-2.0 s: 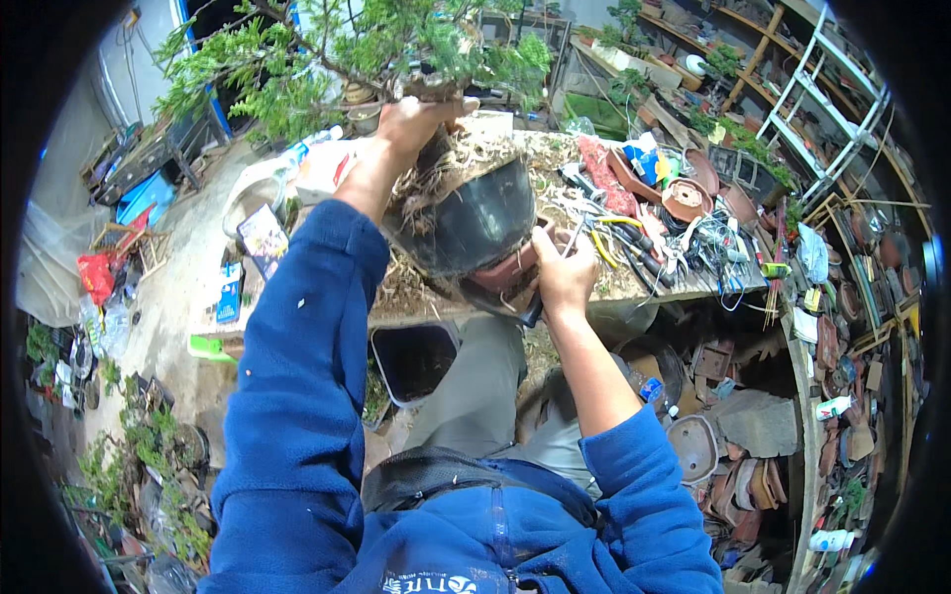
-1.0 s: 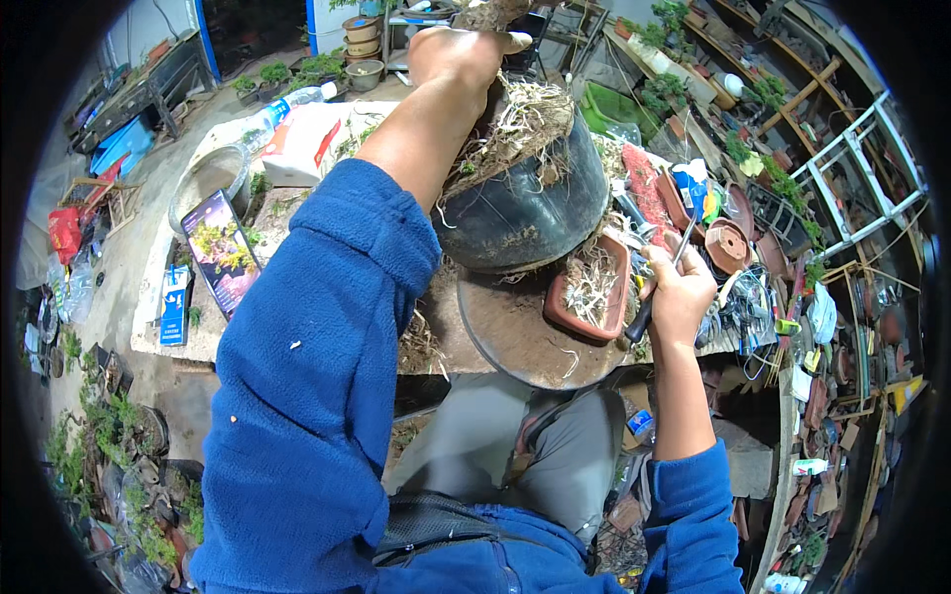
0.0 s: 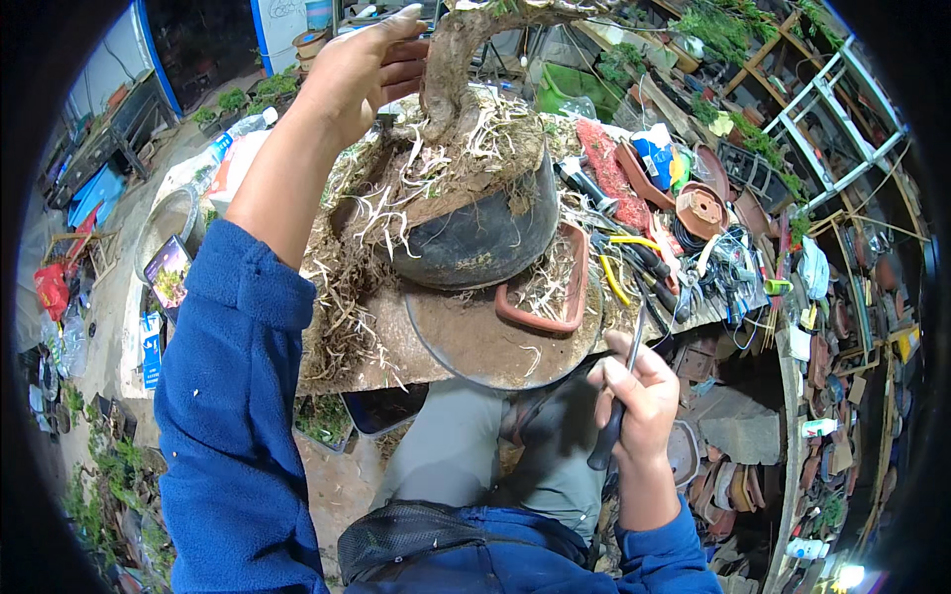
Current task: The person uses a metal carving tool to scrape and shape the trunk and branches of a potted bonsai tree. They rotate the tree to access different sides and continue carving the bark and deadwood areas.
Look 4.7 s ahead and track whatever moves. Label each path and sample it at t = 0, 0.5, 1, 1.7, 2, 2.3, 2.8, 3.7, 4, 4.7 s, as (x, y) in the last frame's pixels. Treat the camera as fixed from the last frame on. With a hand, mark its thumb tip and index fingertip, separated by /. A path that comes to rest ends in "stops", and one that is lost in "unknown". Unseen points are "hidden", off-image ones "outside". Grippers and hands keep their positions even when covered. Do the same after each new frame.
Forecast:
bonsai tree in black pot: (453, 156) (458, 157) (454, 150) (388, 208) (410, 225) (404, 217) (398, 208) (406, 220) stops
metal carving tool with black handle: (621, 394) (596, 446) (578, 463) (576, 458) (582, 406) (561, 220) (502, 153) (502, 143) (500, 135) (497, 61)
left hand: (423, 23)/(425, 31) (465, 44)/(466, 42) (481, 65)/(464, 61) (407, 82)/(349, 81) (439, 40)/(391, 10) (483, 26)/(440, 38) (462, 30)/(441, 34) (467, 59)/(421, 42) (508, 60)/(396, 92) (509, 56)/(407, 83)
right hand: (612, 362)/(607, 335) (578, 440)/(586, 427) (561, 473)/(563, 463) (584, 449)/(570, 427) (582, 416)/(577, 356) (543, 232)/(566, 148) (486, 160)/(522, 76) (485, 170)/(504, 87) (489, 164)/(506, 86) (488, 160)/(506, 69)

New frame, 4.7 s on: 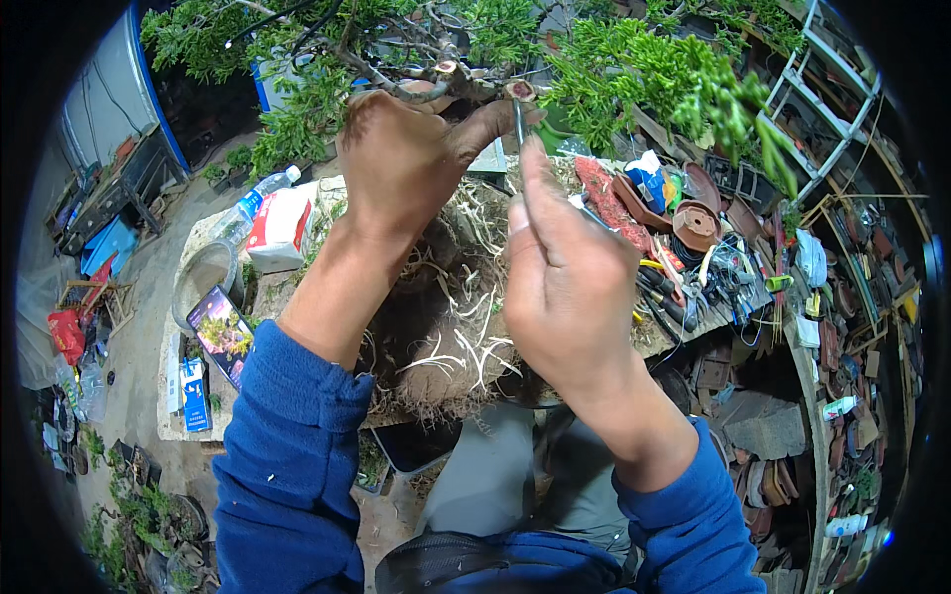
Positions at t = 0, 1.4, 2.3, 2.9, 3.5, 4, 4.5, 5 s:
metal carving tool with black handle: (520, 134) (530, 186) (524, 208) (510, 123) (548, 198) (537, 202) (522, 193) (520, 194)
left hand: (522, 122)/(438, 148) (530, 121)/(469, 86) (492, 138)/(450, 89) (496, 109)/(460, 97) (488, 145)/(459, 99) (483, 143)/(453, 103) (498, 129)/(480, 97) (513, 152)/(490, 101)
right hand: (520, 213)/(527, 140) (518, 218)/(522, 155) (526, 222)/(519, 171) (508, 197)/(511, 139) (548, 214)/(545, 156) (525, 224)/(526, 158) (511, 209)/(516, 149) (511, 214)/(506, 163)

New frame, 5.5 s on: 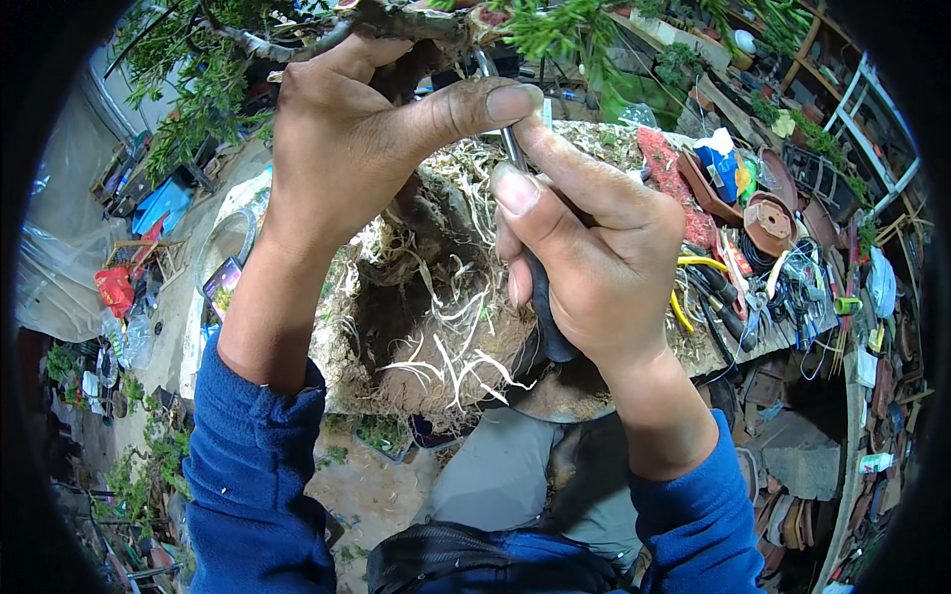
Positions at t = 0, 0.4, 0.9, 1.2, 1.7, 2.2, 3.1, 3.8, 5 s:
metal carving tool with black handle: (519, 160) (522, 174) (524, 161) (525, 157) (523, 163) (518, 154) (519, 155) (523, 170) (577, 190)
left hand: (503, 99)/(477, 47) (495, 107)/(473, 37) (503, 104)/(480, 42) (494, 92)/(465, 39) (507, 103)/(477, 46) (497, 100)/(473, 43) (500, 101)/(482, 40) (501, 117)/(469, 57) (445, 109)/(438, 54)
right hand: (506, 180)/(501, 122) (507, 202)/(514, 118) (511, 195)/(514, 108) (515, 190)/(507, 110) (511, 199)/(511, 115) (510, 174)/(502, 109) (510, 194)/(508, 114) (503, 201)/(506, 126) (557, 88)/(545, 103)

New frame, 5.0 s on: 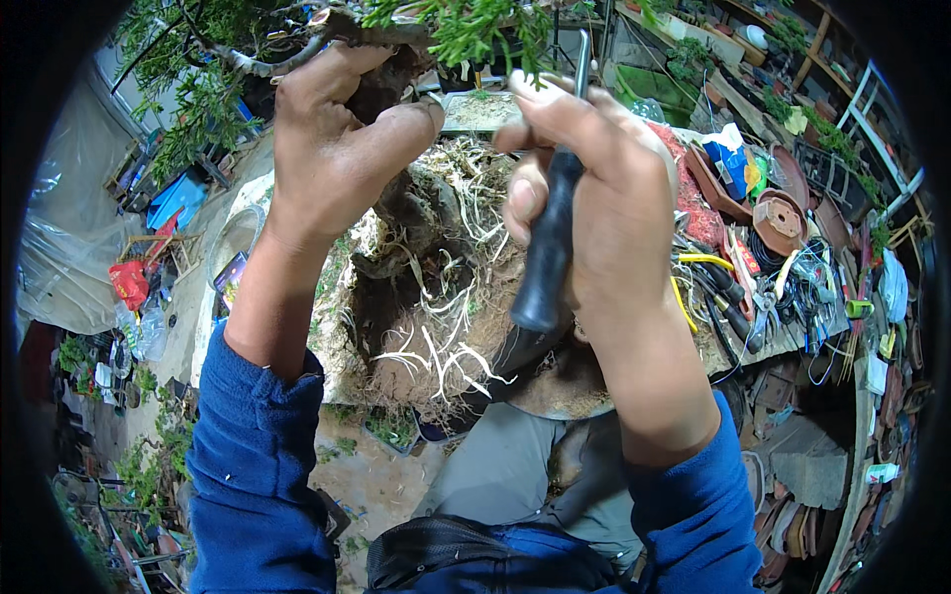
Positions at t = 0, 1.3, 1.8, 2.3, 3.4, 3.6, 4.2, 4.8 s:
bonsai tree in black pot: (423, 241) (420, 252) (424, 243) (430, 261) (440, 251) (438, 250) (434, 252) (432, 256)
metal carving tool with black handle: (562, 186) (473, 150) (511, 143) (479, 139) (500, 119) (490, 105) (459, 72) (456, 85)
left hand: (433, 109)/(426, 55) (407, 123)/(417, 68) (395, 126)/(392, 81) (389, 126)/(392, 115) (435, 69)/(408, 79) (416, 66)/(399, 55) (398, 53)/(380, 45) (389, 89)/(387, 63)
right hand: (536, 84)/(529, 100) (473, 54)/(495, 46) (485, 56)/(483, 46) (478, 44)/(477, 58) (514, 143)/(486, 78) (510, 134)/(477, 74) (490, 163)/(472, 81) (490, 145)/(475, 103)

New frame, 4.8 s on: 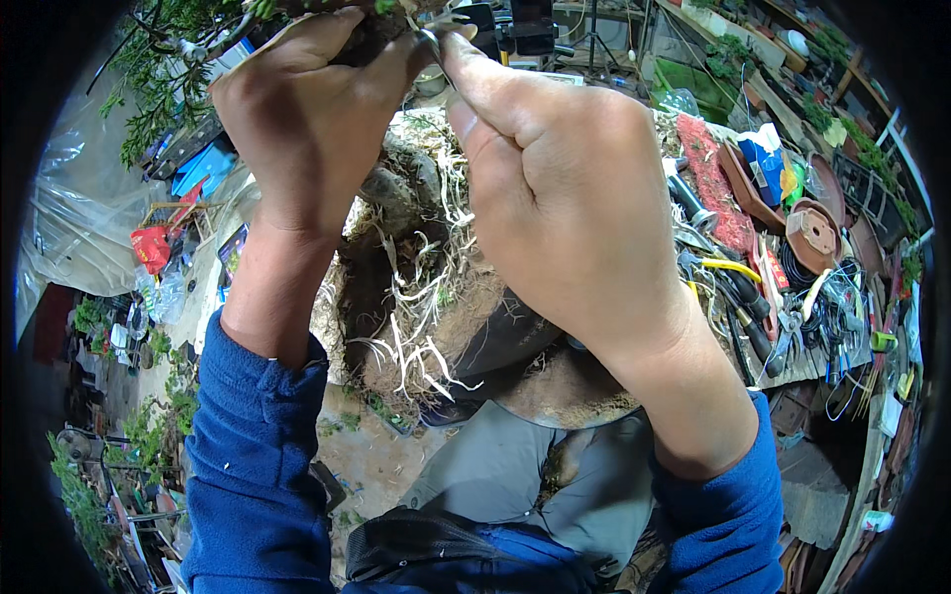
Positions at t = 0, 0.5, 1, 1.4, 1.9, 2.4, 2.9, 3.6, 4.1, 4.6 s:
metal carving tool with black handle: (435, 49) (450, 68) (425, 25) (437, 45) (453, 79) (437, 53) (429, 30) (487, 65) (440, 54) (421, 36)
left hand: (380, 59)/(376, 32) (377, 38)/(363, 24) (366, 27)/(368, 14) (400, 54)/(367, 30) (400, 60)/(359, 41) (388, 42)/(367, 38) (421, 45)/(371, 48) (401, 53)/(364, 34) (416, 58)/(369, 42) (401, 51)/(370, 50)
right hand: (472, 115)/(460, 69) (471, 117)/(454, 20) (477, 100)/(463, 77) (476, 102)/(469, 89) (475, 98)/(449, 58) (473, 91)/(447, 52) (491, 77)/(476, 76) (507, 92)/(483, 56) (486, 88)/(454, 47) (480, 92)/(448, 71)

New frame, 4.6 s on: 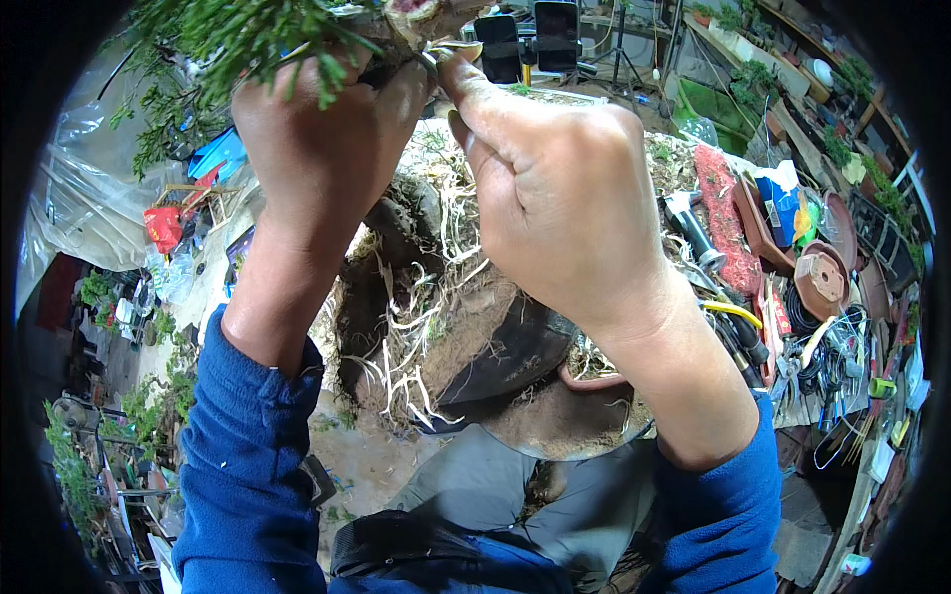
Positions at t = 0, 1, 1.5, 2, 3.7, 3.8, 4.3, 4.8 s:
bonsai tree in black pot: (423, 252) (441, 256) (440, 244) (386, 233) (397, 237) (397, 236) (398, 240) (389, 232)
metal carving tool with black handle: (429, 64) (513, 140) (657, 304) (597, 397) (420, 68) stops
small rectangular terracotta pot: (591, 367) (591, 367) (611, 318) (534, 402) (504, 388) stops
round dirt-covered turntable: (565, 413) (565, 413) (571, 409) (528, 432) (543, 390) stops
left hand: (411, 74)/(379, 72) (420, 116)/(373, 79) (386, 119)/(333, 76) (334, 104)/(309, 84) (386, 61)/(368, 38) (388, 61)/(370, 37) (375, 70)/(356, 46) (402, 53)/(390, 28)
right hand: (487, 129)/(456, 103) (528, 154)/(512, 146) (635, 284)/(637, 238) (576, 356)/(588, 305) (460, 107)/(433, 72) (459, 106)/(432, 71) (467, 108)/(446, 74) (462, 99)/(430, 61)

